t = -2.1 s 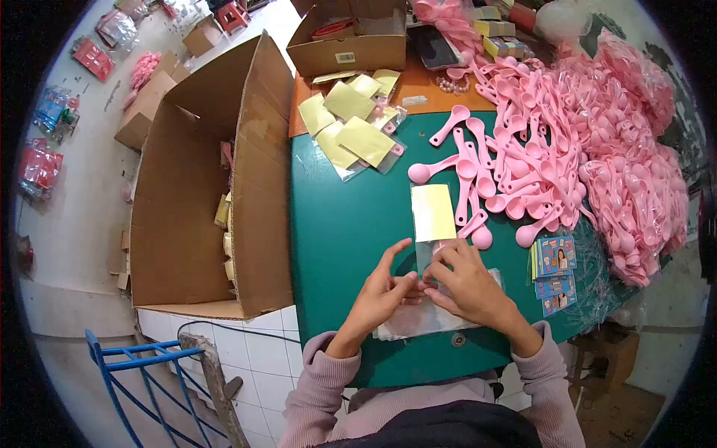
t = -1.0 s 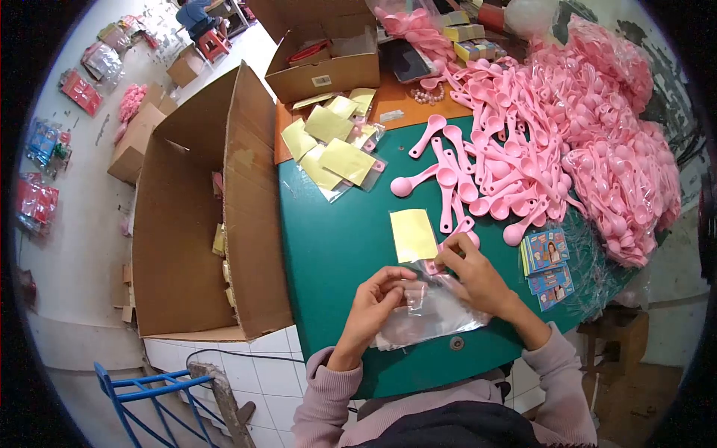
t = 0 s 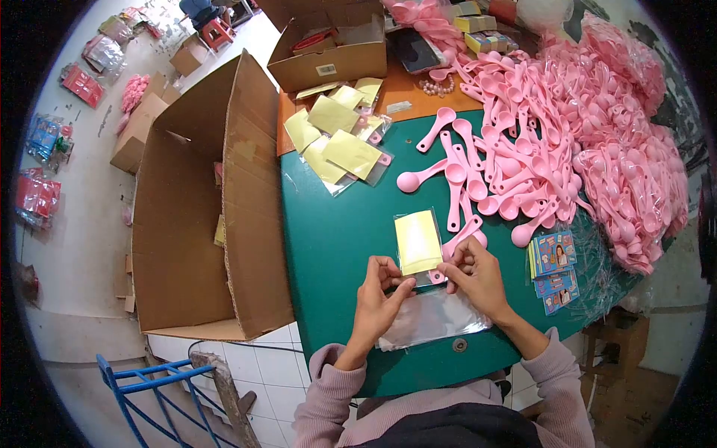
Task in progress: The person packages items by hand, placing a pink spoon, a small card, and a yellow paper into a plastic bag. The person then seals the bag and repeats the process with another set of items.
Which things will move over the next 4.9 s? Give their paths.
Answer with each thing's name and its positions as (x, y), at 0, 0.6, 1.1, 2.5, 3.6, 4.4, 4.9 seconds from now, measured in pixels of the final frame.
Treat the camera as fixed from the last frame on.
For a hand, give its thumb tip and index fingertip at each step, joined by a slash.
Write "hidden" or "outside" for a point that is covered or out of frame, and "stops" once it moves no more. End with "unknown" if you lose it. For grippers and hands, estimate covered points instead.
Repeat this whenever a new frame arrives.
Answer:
clear packet with yellow-backed card and pink spoon: (420, 246) (362, 178) (349, 165) stops
pink plastic spoon: (462, 236) (450, 251) (457, 232) (443, 294) (430, 282) (433, 301) (424, 266)
clear plastic bag: (435, 316) (435, 316) (451, 311) (457, 266) (446, 269) (452, 291) (434, 258)
blue picture card with yellow back: (553, 251) (553, 251) (553, 251) hidden (514, 229) (464, 279) (437, 247)
left hand: (411, 277)/(399, 275) (369, 229)/(354, 198) (453, 290)/(450, 277) (429, 243)/(446, 259) (426, 245)/(438, 252) (449, 275)/(449, 236) (401, 269)/(404, 233)
right hand: (442, 266)/(453, 264) (475, 239)/(467, 223) (488, 236)/(482, 222) (531, 249)/(526, 234) (555, 221)/(562, 209) (457, 277)/(456, 262) (462, 254)/(473, 248)

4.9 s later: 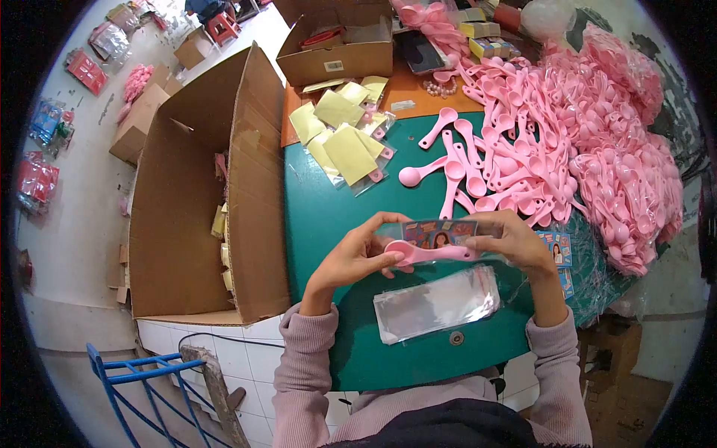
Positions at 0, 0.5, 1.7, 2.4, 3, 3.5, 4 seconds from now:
pink plastic spoon: (426, 254) hidden (429, 245) (430, 252) (430, 254) (379, 167) (379, 167)
clear plastic bag: (437, 244) (407, 228) (413, 230) (409, 231) (409, 231) (356, 150) (356, 150)
blue picture card with yellow back: (439, 235) (400, 211) (406, 216) (405, 224) (407, 223) (353, 144) (353, 144)
pink plastic spoon: (453, 186) (453, 186) (453, 186) (453, 186) (453, 186) (448, 215) (506, 266)
left hand: (403, 257)/(406, 223) (395, 258)/(386, 234) (405, 269)/(415, 264) (405, 272)/(398, 268) (402, 261)/(397, 246) (435, 263)/(431, 244) (450, 276)/(446, 272)
right hand: (462, 244)/(473, 239) (433, 278)/(423, 246) (461, 272)/(458, 236) (434, 254)/(436, 252) (440, 248)/(432, 236) (454, 213)/(443, 205) (521, 240)/(507, 241)

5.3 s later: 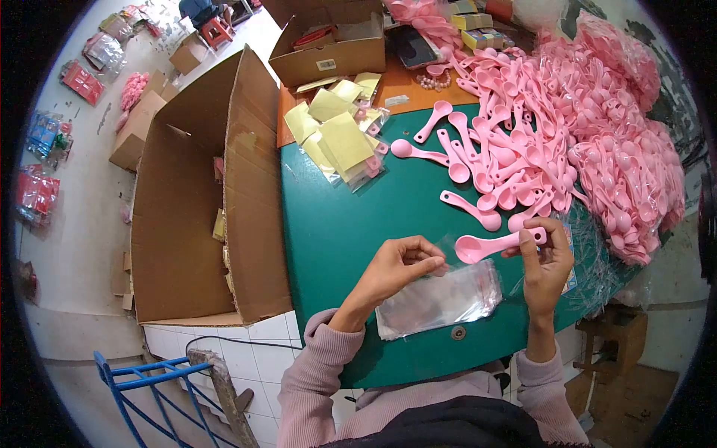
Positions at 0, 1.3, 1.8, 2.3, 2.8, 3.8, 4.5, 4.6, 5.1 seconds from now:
pink plastic spoon: (496, 244) (473, 265) (422, 290) (422, 291) (422, 296) (421, 294) (425, 291) (440, 286) (452, 301)
clear plastic bag: (431, 280) (443, 274) (443, 270) (444, 274) (445, 277) (438, 280) (444, 278) (454, 278) (453, 289)
blue picture card with yellow back: (553, 239) (553, 239) (553, 239) (579, 233) (542, 220) (490, 248) (491, 257) (484, 270) (467, 281)
left hand: (439, 260)/(439, 258) (450, 265)/(457, 269) (443, 246)/(459, 254) (443, 248)/(460, 257) (449, 253)/(463, 263) (444, 257)/(455, 266) (447, 256)/(457, 271) (454, 267)/(464, 261) (446, 298)/(449, 243)
right hand: (523, 232)/(526, 224) (493, 250)/(511, 236) (571, 245)/(580, 240) (600, 238)/(601, 234) (567, 226)/(568, 216) (519, 249)/(523, 237) (523, 256)/(526, 247) (513, 268)/(516, 256) (480, 286)/(486, 274)

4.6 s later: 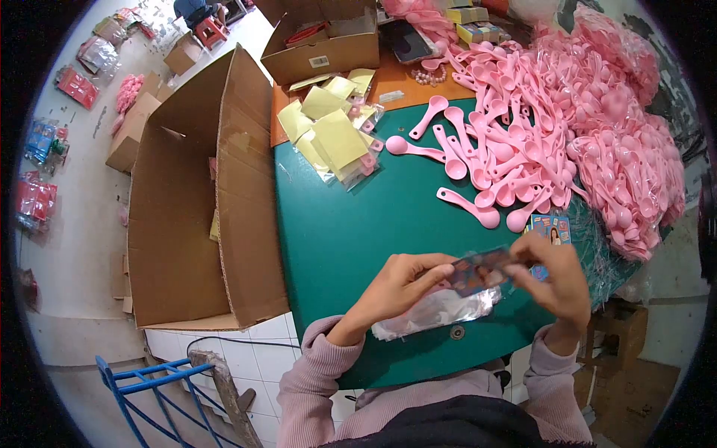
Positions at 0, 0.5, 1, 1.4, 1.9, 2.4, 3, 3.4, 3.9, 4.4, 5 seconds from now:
pink plastic spoon: (437, 287) (450, 301) (449, 264) (422, 245) (421, 254) (420, 263) (433, 251) (434, 264) (435, 267) (411, 202) (394, 170)
clear plastic bag: (450, 280) (450, 290) (447, 257) (408, 227) (408, 227) (406, 238) (414, 235) (412, 240) (411, 241) (385, 176) (379, 147)
blue picture card with yellow back: (482, 271) (464, 281) (444, 249) (405, 211) (404, 215) (403, 228) (411, 225) (409, 234) (409, 236) (381, 170) (378, 140)
pink plastic spoon: (470, 208) (470, 208) (470, 208) (470, 208) (470, 208) (470, 208) (470, 208) (470, 208) (470, 208) (450, 196) (516, 227)
clear plastic bag: hidden hidden (429, 299) (429, 299) (429, 299) (429, 299) (429, 299) (429, 299) (429, 299) (429, 299) (450, 283)
left hand: (451, 267)/(461, 260) (443, 299)/(445, 242) (415, 270)/(416, 226) (393, 283)/(376, 248) (388, 279)/(378, 246) (396, 278)/(384, 244) (405, 281)/(417, 270) (406, 281)/(404, 279) (404, 271)/(395, 265) (388, 222)/(380, 192) (449, 267)/(450, 248)
right hand: (512, 267)/(515, 256) (477, 286)/(484, 274) (471, 250)/(479, 245) (439, 295)/(429, 268) (406, 292)/(406, 278) (421, 310)/(425, 298) (446, 281)/(444, 252) (440, 270)/(442, 264) (440, 258)/(443, 249) (455, 206)/(453, 184) (534, 217)/(536, 197)

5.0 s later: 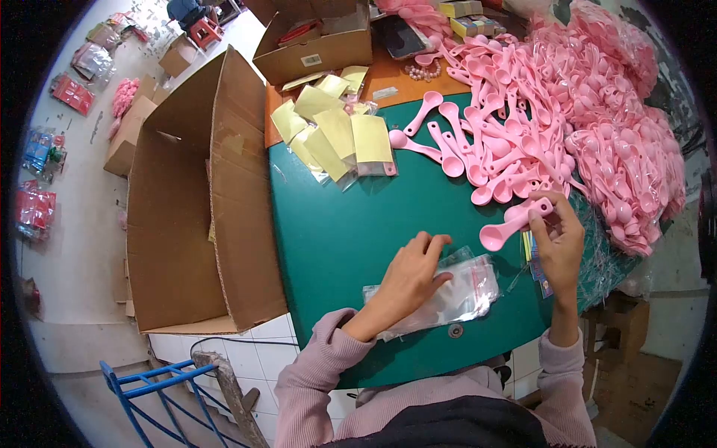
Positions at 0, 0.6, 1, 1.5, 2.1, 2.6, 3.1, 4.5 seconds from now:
pink plastic spoon: (513, 224) (488, 234) (460, 265) (428, 294) (427, 295) (443, 304) (436, 260) (430, 237)
clear plastic bag: (446, 282) (433, 267) (446, 270) (445, 276) (446, 274) (452, 288) (439, 249) (416, 218)
blue picture card with yellow back: (548, 232) (548, 232) (548, 232) (548, 232) (533, 234) (466, 282) (454, 241) (417, 203)
left hand: (446, 266)/(446, 247) (442, 261)/(434, 233) (449, 266)/(450, 238) (442, 254)/(456, 260) (441, 252)/(456, 257) (456, 284)/(466, 249) (412, 261)/(404, 216) (397, 268)/(388, 228)
right hand: (531, 214)/(533, 194) (520, 218)/(522, 203) (484, 243)/(491, 220) (497, 295)/(483, 268) (555, 237)/(562, 223) (474, 294)/(481, 280) (483, 249)/(490, 245) (411, 285)/(415, 270)

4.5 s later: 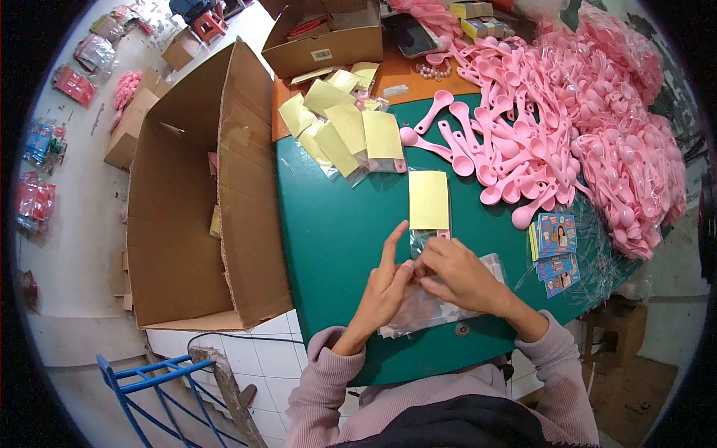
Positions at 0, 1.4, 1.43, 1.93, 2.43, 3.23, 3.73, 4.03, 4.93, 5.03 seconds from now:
pink plastic spoon: (443, 235) (438, 245) (439, 245) (440, 242) (442, 240) (450, 252) (448, 252) (446, 253) (381, 131) (381, 131)
clear plastic bag: (430, 215) (424, 220) (424, 220) (425, 223) (427, 220) (431, 225) (429, 223) (427, 224) (356, 117) (356, 117)
blue picture card with yellow back: (429, 200) (424, 206) (424, 206) (422, 211) (425, 204) (431, 215) (426, 211) (425, 212) (346, 117) (346, 117)
pink plastic spoon: (423, 143) (423, 143) (423, 143) (423, 143) (423, 143) (423, 143) (423, 143) (423, 143) (433, 173) (433, 174)
left hand: (407, 266)/(399, 226) (411, 263)/(417, 237) (410, 264)/(414, 237) (408, 267)/(400, 229) (410, 263)/(426, 251) (417, 266)/(416, 255) (420, 257)/(409, 249) (418, 255)/(410, 244) outside outside
right hand: (421, 283)/(426, 268) (450, 271)/(451, 253) (444, 276)/(444, 259) (426, 292)/(424, 283) (509, 214)/(515, 173) (455, 244)/(458, 243) (453, 244)/(460, 239) (452, 245)/(451, 231) (464, 183)/(464, 169) (465, 184)/(464, 171)

